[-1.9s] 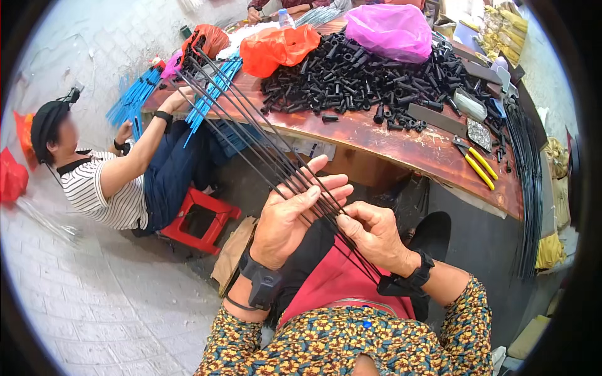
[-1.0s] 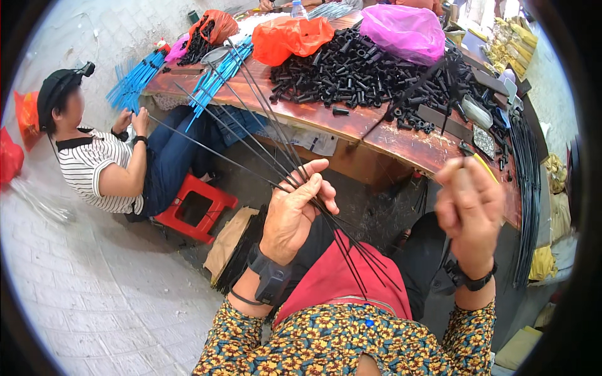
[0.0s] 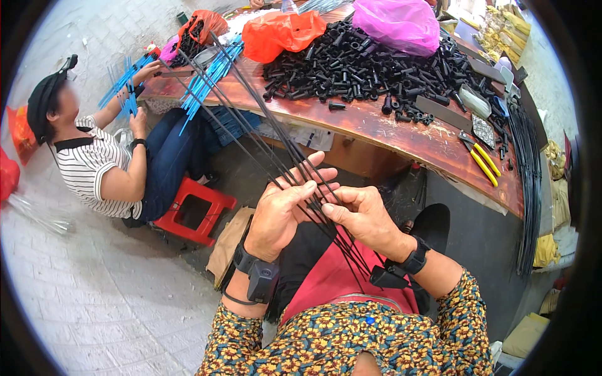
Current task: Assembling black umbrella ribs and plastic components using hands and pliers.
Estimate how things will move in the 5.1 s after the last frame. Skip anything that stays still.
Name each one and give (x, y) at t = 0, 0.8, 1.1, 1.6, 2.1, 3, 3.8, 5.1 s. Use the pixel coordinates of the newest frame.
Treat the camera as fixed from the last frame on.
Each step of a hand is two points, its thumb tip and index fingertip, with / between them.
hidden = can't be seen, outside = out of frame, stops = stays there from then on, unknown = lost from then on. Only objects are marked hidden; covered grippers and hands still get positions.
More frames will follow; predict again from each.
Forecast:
bundle of black umbrella ribs: (293, 169) (286, 195) (318, 169) (302, 126) (333, 116) (360, 122) (331, 118) (407, 114)
left hand: (309, 179)/(319, 158) (287, 179)/(314, 159) (329, 165)/(342, 146) (328, 139)/(356, 110) (358, 118)/(364, 94) (389, 134)/(386, 113) (345, 121)/(367, 116) (456, 180)/(457, 150)
right hand: (326, 208)/(317, 203) (395, 164)/(393, 175) (347, 209)/(345, 203) (342, 230)/(337, 215) (363, 203)/(345, 192) (381, 203)/(358, 202) (352, 212)/(338, 214) (405, 244)/(399, 214)

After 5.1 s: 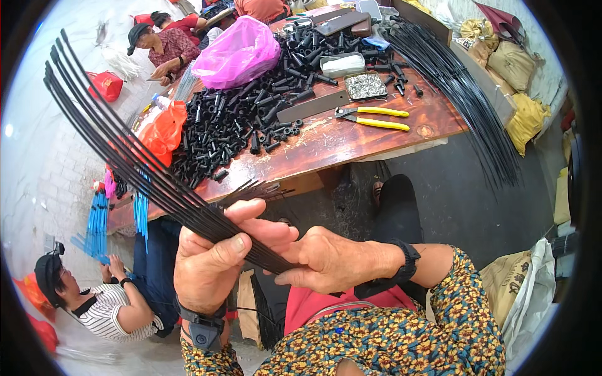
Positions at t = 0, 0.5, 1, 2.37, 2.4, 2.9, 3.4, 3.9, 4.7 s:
bundle of black umbrella ribs: (193, 211) (244, 67) (279, 153) (297, 126) (298, 125) (294, 116) (290, 118) (294, 132) (292, 139)
thin silver wire: hidden hidden hidden hidden hidden hidden (344, 58) (293, 74) (286, 81)
left hand: (242, 242)/(256, 197) (246, 52)/(263, 42) (314, 187)/(321, 175) (290, 91)/(302, 89) (291, 92)/(303, 90) (291, 112)/(302, 109) (284, 94)/(295, 88) (281, 87)/(294, 81) (281, 90)/(294, 83)
right hand: (283, 283)/(266, 262) (271, 115)/(278, 114) (325, 204)/(328, 201) (362, 168)/(362, 161) (363, 151)/(364, 146) (352, 62)/(349, 60) (348, 54)/(348, 53) (327, 76)/(305, 71) (328, 78)/(294, 77)

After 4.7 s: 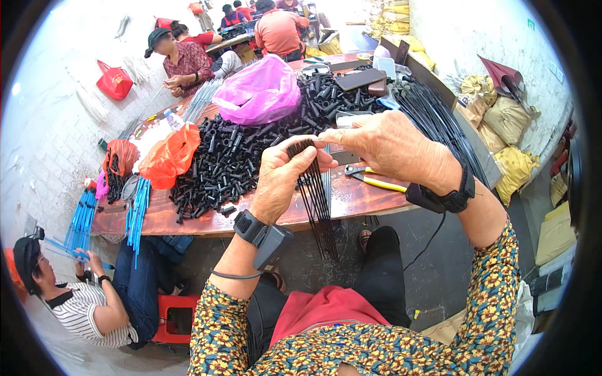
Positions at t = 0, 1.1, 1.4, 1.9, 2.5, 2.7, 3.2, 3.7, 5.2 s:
bundle of black umbrella ribs: (314, 193) (320, 188) (322, 189) (319, 190) (317, 187) (318, 188) (320, 186) (319, 187) (325, 188)
thin silver wire: (318, 140) (331, 142) (333, 141) (328, 142) (320, 136) (322, 138) (322, 135) (321, 134) (327, 137)
right hand: (355, 144)/(326, 138) (353, 140)/(339, 140) (355, 142)/(336, 141) (348, 142)/(332, 140) (346, 140)/(329, 135) (346, 140)/(333, 136) (344, 140)/(333, 135) (344, 134)/(334, 135) (350, 136)/(338, 133)

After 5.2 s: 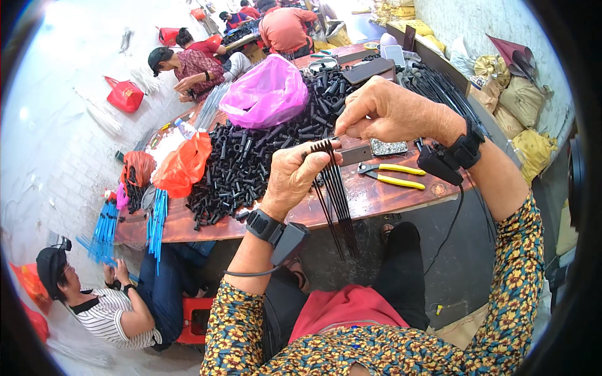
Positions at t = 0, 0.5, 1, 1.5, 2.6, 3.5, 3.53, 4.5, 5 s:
bundle of black umbrella ribs: (334, 193) (333, 191) (334, 192) (335, 192) (328, 203) (335, 246) (335, 246) (340, 243) (332, 228)
thin silver wire: (331, 140) (331, 138) (330, 138) (316, 143) (301, 182) (321, 331) (321, 331) (333, 324) (307, 208)
left hand: (328, 153)/(335, 145) (331, 146)/(337, 139) (337, 147)/(340, 142) (338, 155)/(348, 158) (328, 180)/(317, 154) (347, 186)/(338, 161) (347, 187)/(337, 161) (350, 197)/(335, 168) (350, 201)/(337, 169)
right hand: (355, 137)/(343, 134) (357, 136)/(342, 137) (366, 135)/(342, 138) (347, 138)/(319, 124) (329, 225)/(325, 211) (336, 253)/(340, 248) (336, 253)/(340, 248) (354, 169)/(357, 165) (367, 111)/(367, 111)

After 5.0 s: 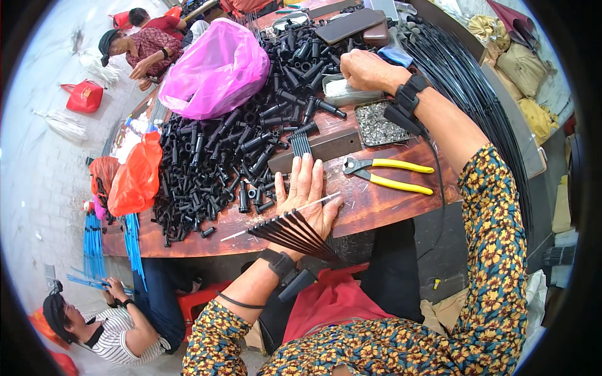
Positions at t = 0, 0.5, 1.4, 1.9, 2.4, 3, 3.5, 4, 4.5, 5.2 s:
bundle of black umbrella ribs: (315, 240) hidden hidden (318, 250) (322, 247) stops
thin silver wire: (282, 216) hidden hidden (273, 314) (290, 324) (311, 311) (310, 310) (304, 309) (299, 314) (297, 322)
thin silver wire: hidden (324, 131) (309, 133) (308, 131) (313, 132) (312, 132) (312, 127) (305, 128) hidden hidden
right hand: (353, 78)/(353, 78) (343, 129)/(333, 127) (337, 131)/(321, 130) (339, 130)/(319, 128) (337, 131)/(328, 130) (335, 131)/(326, 128) (336, 120)/(324, 119) (327, 125)/(318, 123) (336, 85)/(332, 86) (360, 75)/(358, 75)

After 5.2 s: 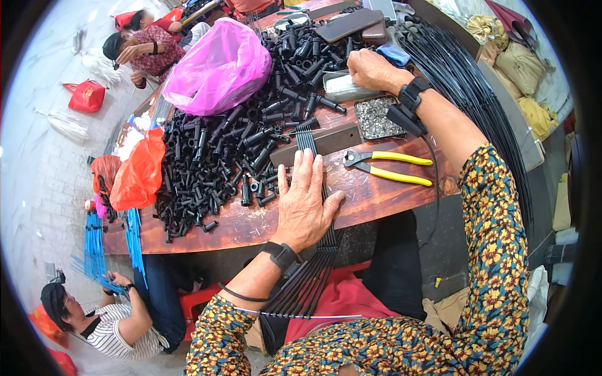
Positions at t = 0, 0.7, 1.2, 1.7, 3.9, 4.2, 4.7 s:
bundle of black umbrella ribs: (325, 243) hidden hidden (325, 243) (323, 230) (323, 227) (288, 135)
thin silver wire: (298, 317) hidden hidden (304, 302) (317, 261) (312, 250) hidden
right hand: (357, 73)/(355, 73) (338, 125)/(322, 120) (333, 128)/(318, 120) (348, 118)/(318, 118) (349, 178)/(328, 161) (318, 273)/(295, 245) (253, 193)/(289, 164)

